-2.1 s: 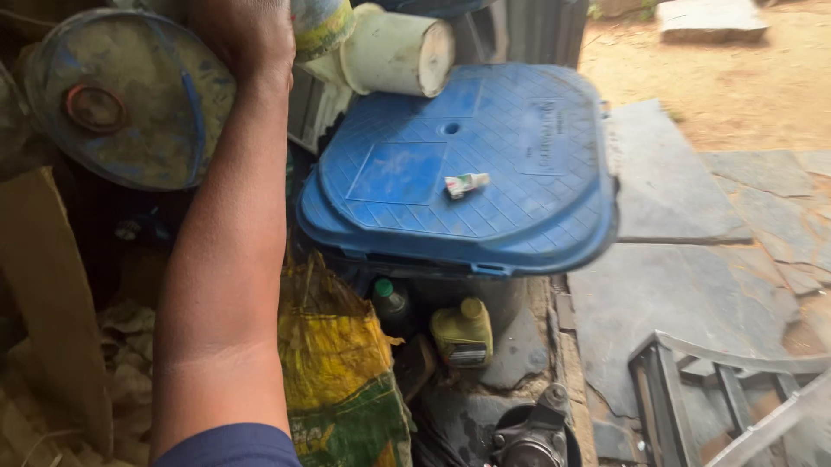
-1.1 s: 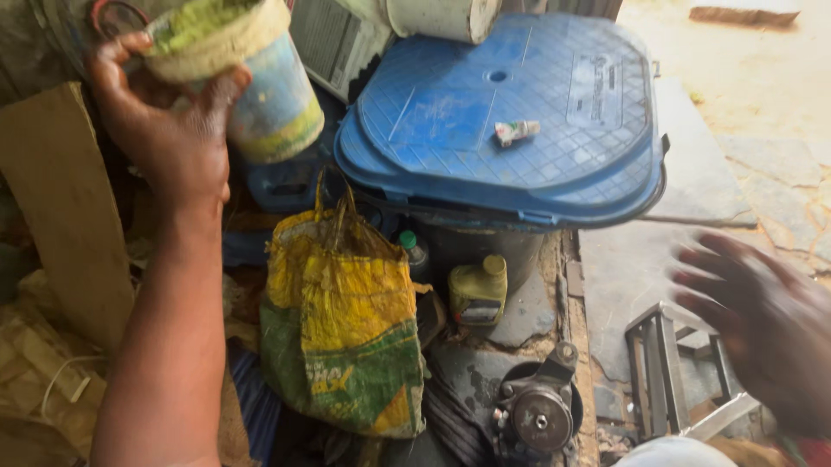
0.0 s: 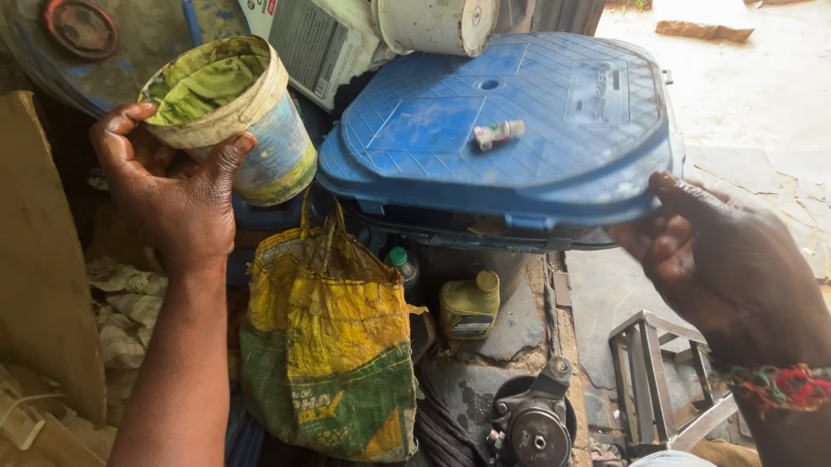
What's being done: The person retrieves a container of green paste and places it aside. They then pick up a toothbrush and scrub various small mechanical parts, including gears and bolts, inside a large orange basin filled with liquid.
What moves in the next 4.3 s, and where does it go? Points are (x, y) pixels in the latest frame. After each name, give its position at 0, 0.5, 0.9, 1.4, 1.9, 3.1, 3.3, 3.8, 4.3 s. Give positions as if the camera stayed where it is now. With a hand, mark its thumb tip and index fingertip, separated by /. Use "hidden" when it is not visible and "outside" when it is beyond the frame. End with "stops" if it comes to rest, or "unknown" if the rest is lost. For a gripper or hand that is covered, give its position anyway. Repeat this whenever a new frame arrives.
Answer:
small tub of green paste: (238, 117) (276, 94) (332, 119) (394, 138) (393, 153) hidden hidden hidden hidden
blue square plastic lid: (500, 123) (605, 114) (638, 138) (759, 195) outside outside outside outside (698, 390)
small crumpled tube: (499, 132) (601, 113) (685, 142) outside outside hidden hidden hidden hidden
left hand: (249, 147)/(154, 121) (276, 112)/(186, 75) (338, 127)/(268, 83) (410, 161)/(351, 96) (400, 163)/(324, 121) (569, 166)/(562, 137) (737, 286)/(726, 258) outside (621, 341)/(616, 341)
right hand: (676, 195)/(649, 203) (781, 171)/(749, 146) (746, 186)/(726, 168) (784, 239)/(762, 216) outside outside outside outside outside

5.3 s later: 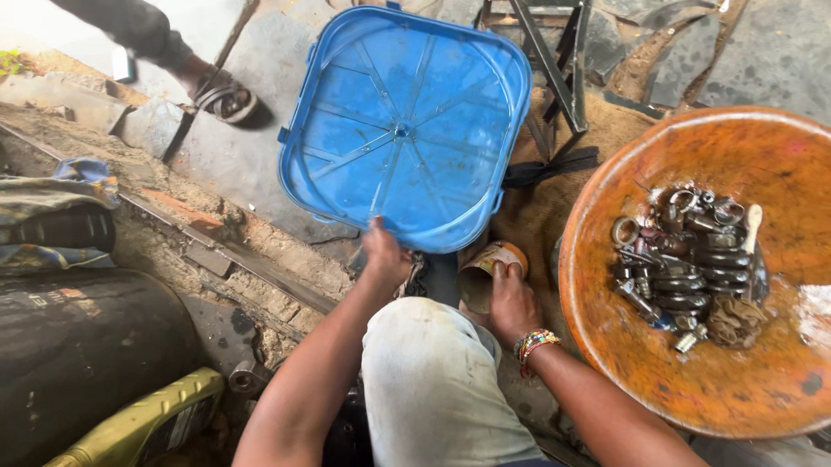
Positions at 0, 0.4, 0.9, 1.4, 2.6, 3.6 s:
blue square plastic lid: (403, 130) (433, 154) (431, 159) (414, 164) stops
tin can with orange and white label: (491, 276) (515, 293) (523, 293) (548, 378) outside outside
left hand: (376, 216)/(390, 225) (418, 242)/(428, 242) (381, 239)/(388, 268) (386, 191)/(374, 199) (653, 222)/(634, 198) (603, 202)/(594, 180)
right hand: (477, 297)/(497, 265) (534, 298)/(548, 275) (520, 321)/(531, 303) (584, 398)/(583, 389) outside outside

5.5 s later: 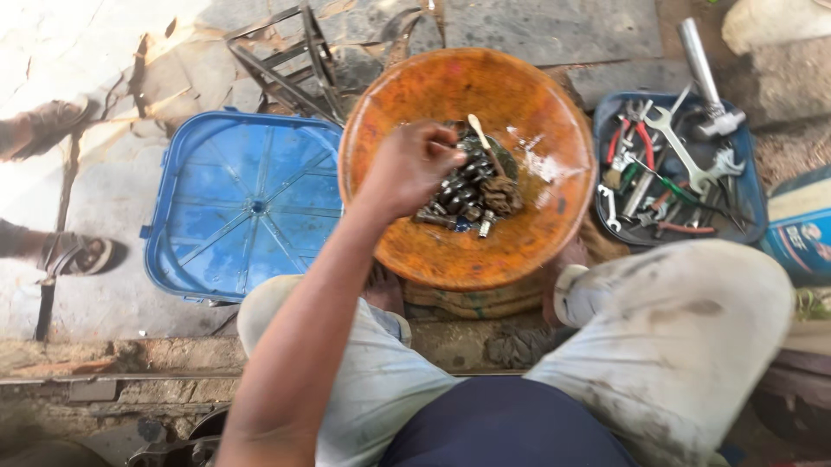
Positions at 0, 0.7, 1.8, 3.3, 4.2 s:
brown oily rag: (501, 196) (476, 163) (482, 142) (473, 71) hidden
large steel bolt: hidden hidden hidden (458, 97) (427, 120)
black round bushing: hidden hidden hidden (448, 99) (415, 126)
left hand: (460, 159)/(448, 143) (453, 172)/(442, 126) (457, 178)/(433, 146) (451, 115)/(438, 88) (405, 97)/(411, 105)

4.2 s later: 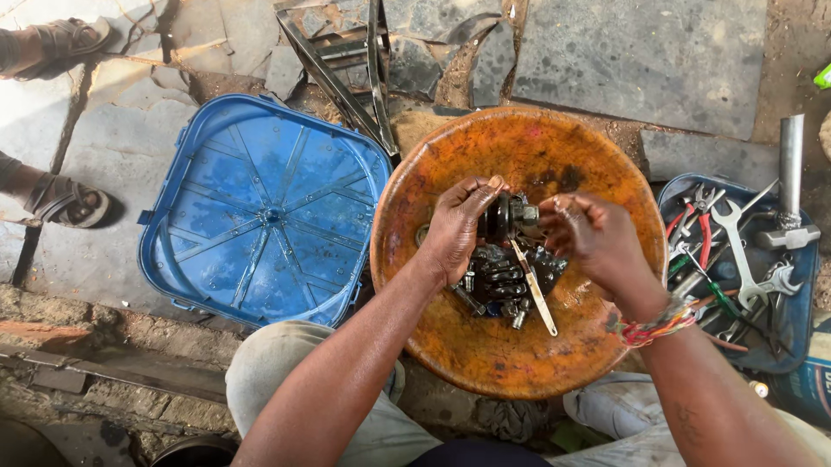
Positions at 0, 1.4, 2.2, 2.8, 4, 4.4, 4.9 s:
large steel bolt: (509, 215) (510, 226) (509, 221) (510, 220) (505, 222) (486, 199) (495, 207)
black round bushing: (505, 217) (508, 227) (507, 221) (508, 221) (551, 224) (549, 221) (521, 225)
black round bushing: (493, 217) (497, 227) (495, 220) (496, 221) (488, 224) (467, 203) (479, 202)
left hand: (494, 185)/(495, 188) (488, 189)/(508, 204) (485, 187)/(503, 202) (488, 191)/(503, 203) (490, 191)/(490, 195) (462, 173)/(465, 182) (475, 184)/(477, 177)
right hand: (554, 210)/(550, 209) (545, 223)/(535, 220) (551, 218)/(536, 218) (541, 229)/(530, 224) (550, 227)/(535, 203) (556, 216)/(552, 204) (561, 222)/(562, 199)

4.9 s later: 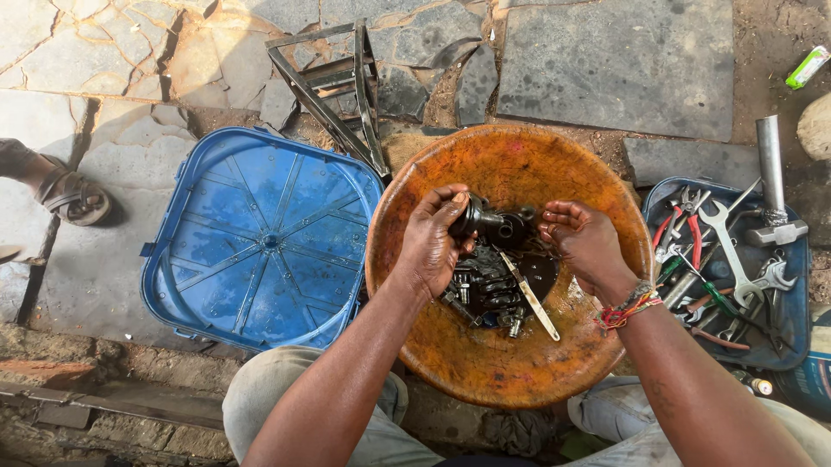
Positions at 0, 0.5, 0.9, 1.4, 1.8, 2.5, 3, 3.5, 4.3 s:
large steel bolt: (482, 218) (486, 221) (481, 227) (470, 220) (476, 221) (502, 231) (460, 214) (461, 205) (484, 221)
black round bushing: (465, 214) (469, 213) (463, 219) (454, 215) (459, 216) (513, 228) (541, 197) (484, 197) (484, 197)
small metal sleeve: (527, 214) (527, 214) (531, 214) (553, 220) hidden hidden hidden (539, 232) (539, 232)
left hand: (461, 198)/(463, 191) (459, 194)/(457, 201) (450, 199)/(453, 206) (441, 195)/(441, 203) (450, 196)/(450, 204) (497, 223)/(481, 234) (442, 198)/(438, 202) (460, 216)/(446, 207) (475, 229)/(467, 217)
right hand: (549, 229)/(547, 208) (542, 228)/(539, 206) (544, 210)/(551, 212) (548, 222)/(555, 212) (519, 218)/(524, 194) (499, 257)/(495, 212) (516, 212)/(536, 174) (532, 262)/(532, 243) (551, 277)/(536, 257)

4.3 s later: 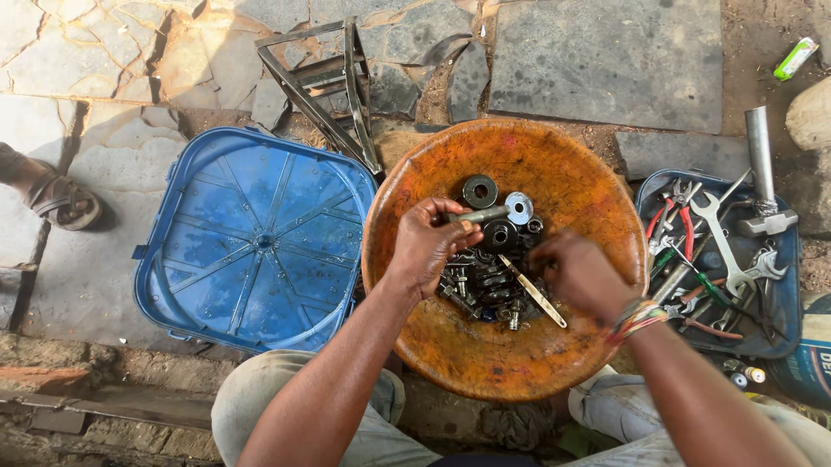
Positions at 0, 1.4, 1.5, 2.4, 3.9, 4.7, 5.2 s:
white toothbrush: (532, 291) (532, 291) (532, 291) (532, 291) (532, 291) (536, 265) (547, 265)
brown oily rag: hidden (552, 222) (555, 222) (519, 241) (537, 241) (556, 240) (556, 240)
large steel bolt: (478, 215) (517, 234) (520, 237) (505, 238) (519, 267) (482, 234) (482, 237)
left hand: (469, 224)/(460, 212) (506, 236)/(506, 236) (507, 239)/(504, 240) (498, 228)/(499, 226) (520, 262)/(532, 255) (485, 233)/(478, 224) (470, 223)/(465, 219)
right hand: (546, 270)/(530, 251) (542, 221)/(543, 234) (543, 220)/(542, 233) (528, 227)/(522, 238) (531, 220)/(531, 227) (555, 275)/(539, 260) (575, 273)/(563, 262)

